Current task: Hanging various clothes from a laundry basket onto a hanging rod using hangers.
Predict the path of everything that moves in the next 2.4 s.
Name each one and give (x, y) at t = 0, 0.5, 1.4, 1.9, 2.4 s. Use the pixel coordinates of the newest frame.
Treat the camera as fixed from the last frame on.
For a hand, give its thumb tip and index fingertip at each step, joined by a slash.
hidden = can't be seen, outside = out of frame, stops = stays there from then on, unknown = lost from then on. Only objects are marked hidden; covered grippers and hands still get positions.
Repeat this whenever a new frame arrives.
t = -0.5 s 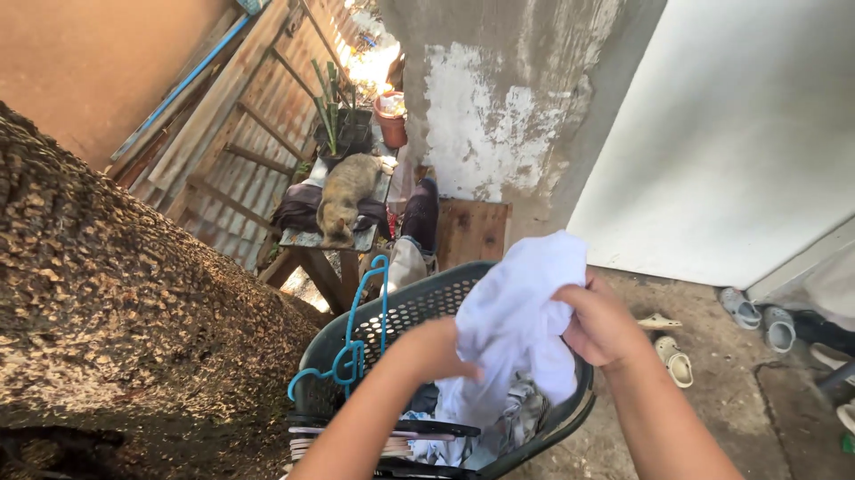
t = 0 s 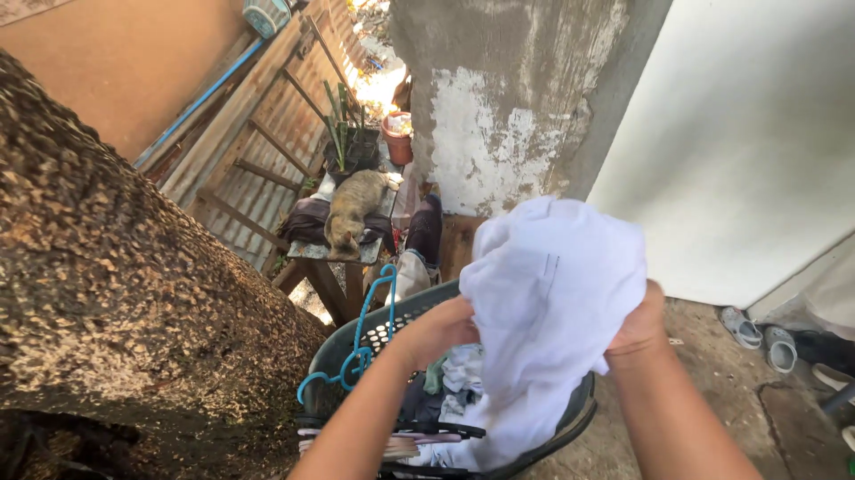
white garment: (550, 309) (457, 358) (478, 346) (489, 300) (501, 354)
left hand: (477, 306)/(497, 291) (446, 293)/(460, 258) (411, 338)/(417, 303) (494, 237)/(490, 234) (462, 339)/(411, 303)
right hand: (617, 279)/(583, 238) (534, 334)/(513, 341) (530, 291)/(522, 262) (529, 327)/(519, 262) (530, 292)/(522, 282)

